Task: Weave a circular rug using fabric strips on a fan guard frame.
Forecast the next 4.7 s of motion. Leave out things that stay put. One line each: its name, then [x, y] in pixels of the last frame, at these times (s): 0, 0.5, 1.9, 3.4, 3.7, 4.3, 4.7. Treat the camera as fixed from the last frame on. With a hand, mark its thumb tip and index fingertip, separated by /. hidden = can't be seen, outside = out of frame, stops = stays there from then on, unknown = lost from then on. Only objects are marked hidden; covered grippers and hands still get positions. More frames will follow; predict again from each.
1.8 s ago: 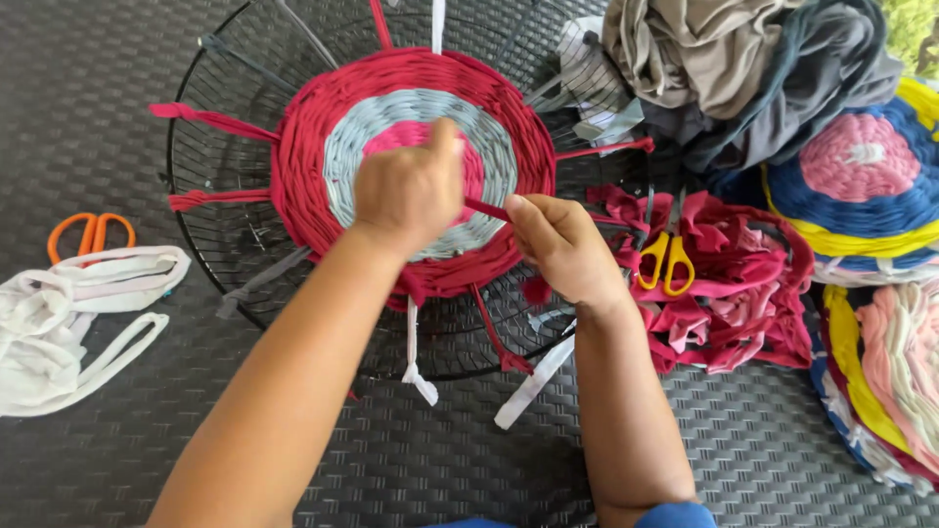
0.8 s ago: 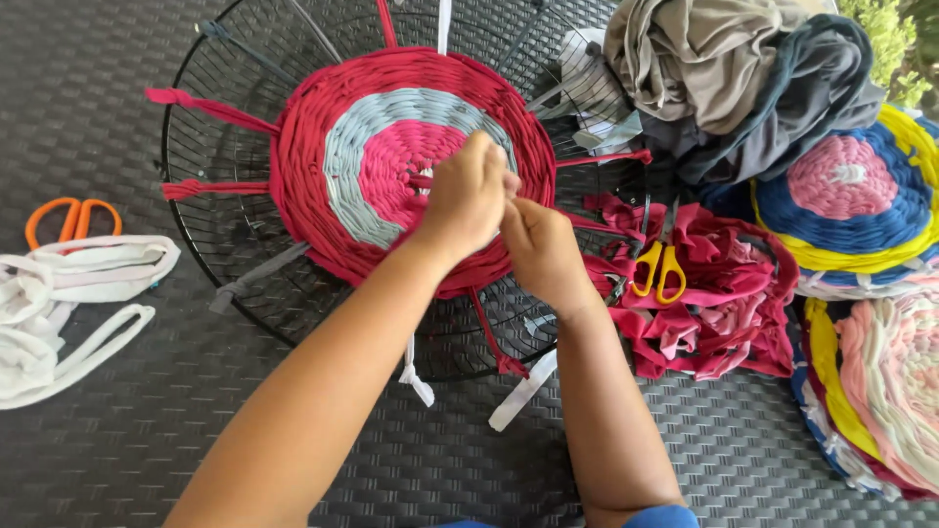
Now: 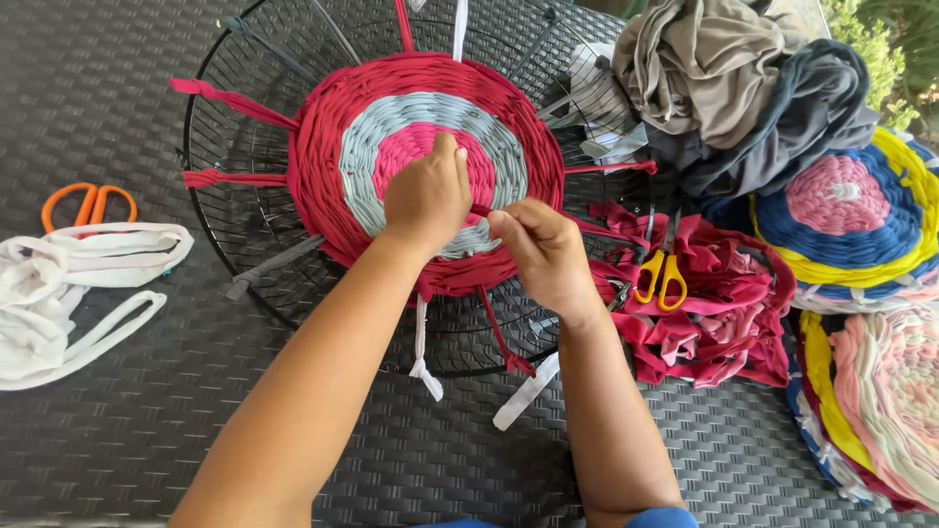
dark red fabric strip: [480, 210] [477, 205] [510, 225] [500, 200] [531, 188] [530, 209] [511, 183]
left hand: [459, 154]/[450, 164] [486, 176]/[489, 185] [508, 202]/[522, 201] [388, 99]/[387, 95] [460, 154]/[467, 158] [512, 199]/[538, 178] [456, 195]/[484, 141]
right hand: [494, 217]/[491, 240] [514, 194]/[526, 179] [512, 214]/[519, 194] [556, 191]/[566, 188] [576, 188]/[580, 175] [554, 198]/[551, 188] [551, 195]/[542, 187]

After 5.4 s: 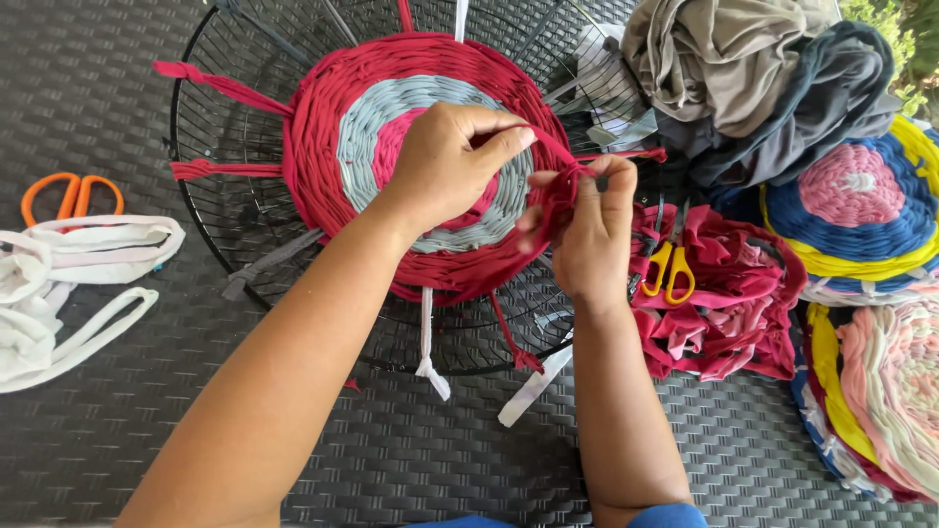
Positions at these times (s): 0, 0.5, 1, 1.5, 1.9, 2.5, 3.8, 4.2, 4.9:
dark red fabric strip: [555, 173] [503, 175] [521, 217] [511, 201] [520, 206] [509, 211] [516, 227] [494, 224] [492, 222]
left hand: [524, 142]/[532, 131] [399, 94]/[408, 90] [500, 215]/[508, 217] [498, 202]/[507, 185] [506, 212]/[514, 200] [498, 213]/[504, 212] [497, 221]/[502, 221] [477, 207]/[476, 208] [487, 223]/[487, 190]
right hand: [593, 175]/[596, 168] [550, 196]/[551, 186] [532, 196]/[529, 194] [520, 204]/[520, 208] [546, 201]/[540, 197] [525, 213]/[525, 221] [537, 216]/[533, 233] [511, 213]/[506, 236] [509, 218]/[509, 229]

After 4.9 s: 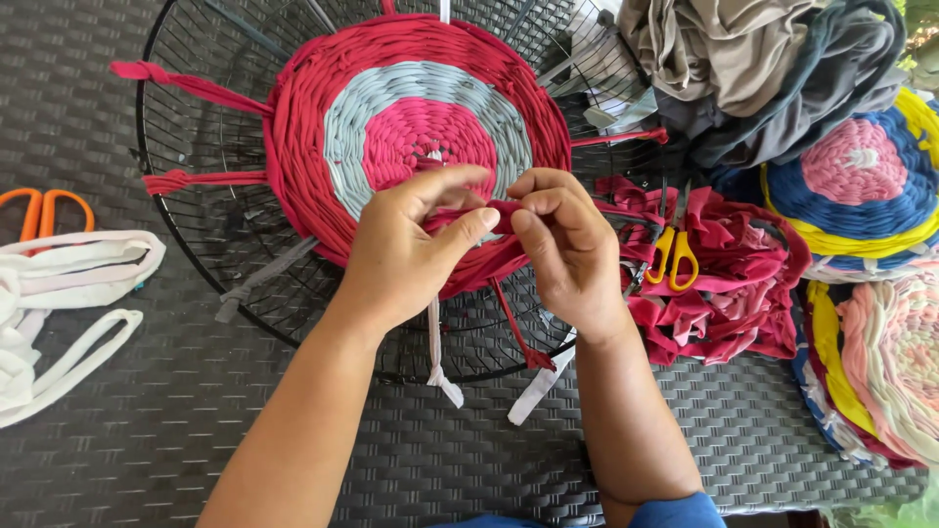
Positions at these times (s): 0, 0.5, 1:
dark red fabric strip: [499, 217] [491, 197] [495, 201]
left hand: [494, 219]/[493, 181] [488, 198]/[488, 193] [483, 203]/[489, 208]
right hand: [517, 213]/[518, 224] [491, 229]/[498, 218] [516, 206]/[517, 195]

